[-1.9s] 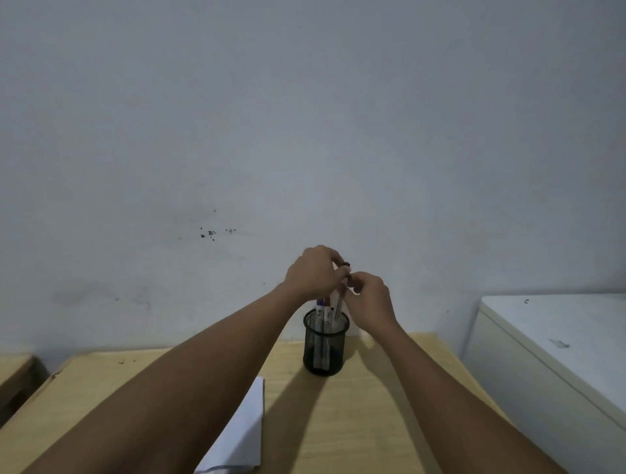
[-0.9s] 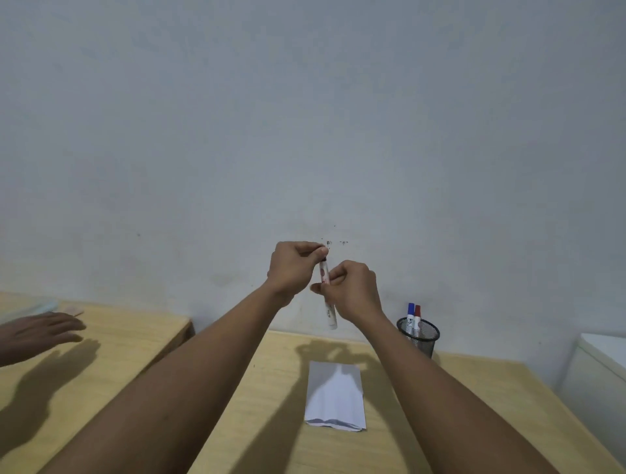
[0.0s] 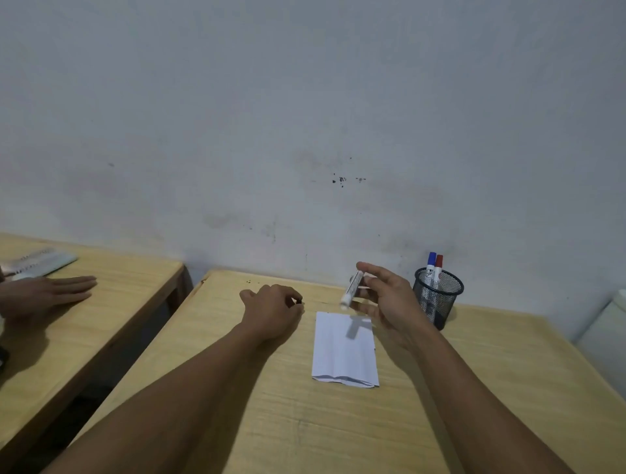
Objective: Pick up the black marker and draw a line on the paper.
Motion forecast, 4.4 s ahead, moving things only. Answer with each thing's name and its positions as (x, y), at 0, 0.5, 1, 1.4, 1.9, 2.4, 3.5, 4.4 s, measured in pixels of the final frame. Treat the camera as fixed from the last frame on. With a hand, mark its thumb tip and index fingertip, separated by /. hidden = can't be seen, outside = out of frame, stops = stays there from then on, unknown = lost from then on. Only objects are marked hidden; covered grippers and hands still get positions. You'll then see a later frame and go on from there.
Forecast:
black marker: (352, 287) (350, 278) (348, 290) (345, 288) (346, 289) (360, 278) (513, 218) (461, 265)
black marker cap: (296, 301) (297, 305) (297, 305) (297, 305) (297, 305) (297, 305) (437, 236) (470, 243)
left hand: (301, 296)/(300, 297) (323, 344)/(324, 323) (319, 360)/(321, 324) (320, 368)/(320, 323) (320, 367)/(320, 324) (321, 369)/(317, 333) (437, 244)/(444, 233) (454, 252)/(449, 241)
right hand: (363, 281)/(354, 268) (332, 283)/(331, 291) (327, 295)/(326, 301) (325, 296)/(326, 300) (325, 296)/(325, 305) (340, 281)/(337, 289) (473, 214)/(453, 236) (464, 254)/(475, 229)

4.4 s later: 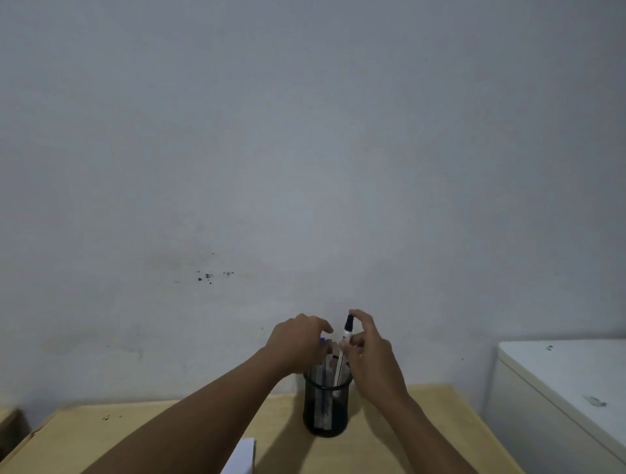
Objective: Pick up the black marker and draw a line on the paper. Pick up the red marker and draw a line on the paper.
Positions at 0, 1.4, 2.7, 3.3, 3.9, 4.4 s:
black marker: (343, 350) hidden (330, 383) stops
red marker: hidden (260, 336) (236, 399) (226, 405) (227, 406) (223, 409)
black marker cap: (349, 323) hidden (332, 343) stops
red marker cap: hidden (211, 316) (154, 439) stops
left hand: (334, 336)/(332, 323) (187, 319)/(196, 314) (151, 441)/(152, 411) outside/(186, 473) outside/(182, 467) outside/(182, 467)
right hand: (342, 337)/(349, 308) (240, 318)/(232, 323) (214, 401)/(212, 410) (195, 420)/(195, 433) (195, 423)/(195, 435) (190, 430)/(191, 444)

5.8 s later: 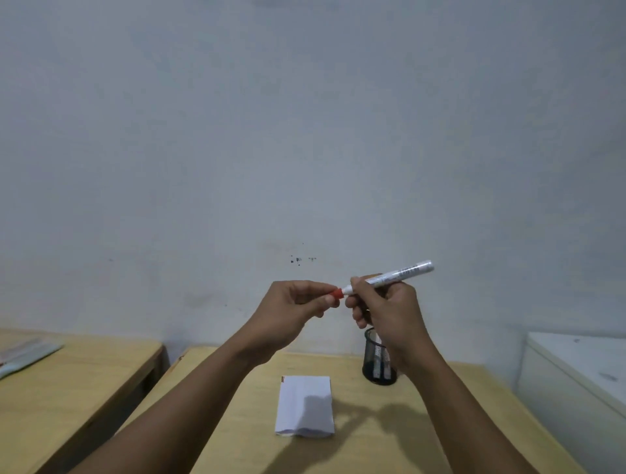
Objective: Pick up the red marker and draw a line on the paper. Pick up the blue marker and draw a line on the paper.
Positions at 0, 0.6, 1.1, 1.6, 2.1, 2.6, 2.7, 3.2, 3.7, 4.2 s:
red marker: (385, 279) (391, 277) (406, 302) (392, 343) stops
blue marker: (378, 358) (378, 358) (378, 358) (379, 342) (374, 291) (365, 273) (363, 275) (338, 287) (333, 334) (326, 341)
red marker cap: (337, 293) (375, 278) (413, 285) (392, 319) hidden hidden hidden (388, 318) stops
blue marker cap: (381, 317) (381, 317) (381, 317) (381, 318) (362, 268) (321, 267) (324, 271) (286, 277) (260, 353) (262, 369)
left hand: (331, 298)/(338, 292) (378, 278)/(378, 269) (384, 301)/(378, 294) (380, 326)/(379, 311) (368, 270)/(363, 267) (336, 259)/(337, 272) (325, 258)/(329, 273) (286, 261)/(290, 275) (269, 352)/(263, 353) (272, 365)/(265, 347)
right hand: (354, 277)/(346, 291) (389, 292)/(396, 272) (406, 297)/(418, 276) (390, 323)/(392, 305) (378, 297)/(382, 284) (359, 262)/(354, 269) (353, 263)/(347, 270) (319, 288)/(318, 279) (317, 337)/(321, 330) (313, 337)/(311, 339)

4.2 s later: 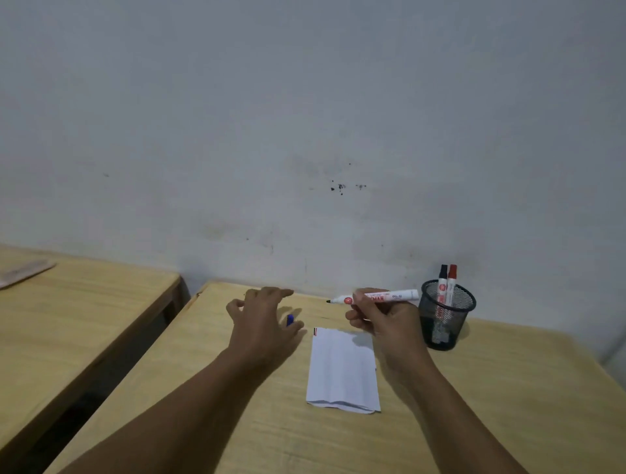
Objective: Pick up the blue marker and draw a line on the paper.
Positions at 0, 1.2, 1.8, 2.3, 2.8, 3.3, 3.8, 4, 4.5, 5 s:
blue marker: (374, 298) (350, 308) (349, 310) (389, 287) (438, 277) (600, 216) (569, 221) (559, 231) (471, 284) (456, 302)
blue marker cap: (290, 320) (290, 320) (290, 320) (290, 320) (334, 282) (461, 231) (531, 217) (556, 200) (479, 254) (454, 270)
left hand: (301, 318)/(293, 295) (318, 385)/(322, 344) (319, 385)/(323, 345) (309, 327)/(300, 304) (332, 288)/(334, 282) (460, 241)/(460, 223) (545, 209)/(533, 188) (545, 229)/(514, 197) (463, 309)/(444, 269) (456, 310)/(442, 277)
right hand: (357, 293)/(353, 295) (329, 311)/(328, 321) (328, 312)/(328, 324) (367, 280)/(359, 292) (409, 265)/(396, 278) (521, 200)/(488, 228) (516, 235)/(532, 200) (541, 220)/(544, 211) (470, 267)/(478, 240) (461, 276)/(456, 255)

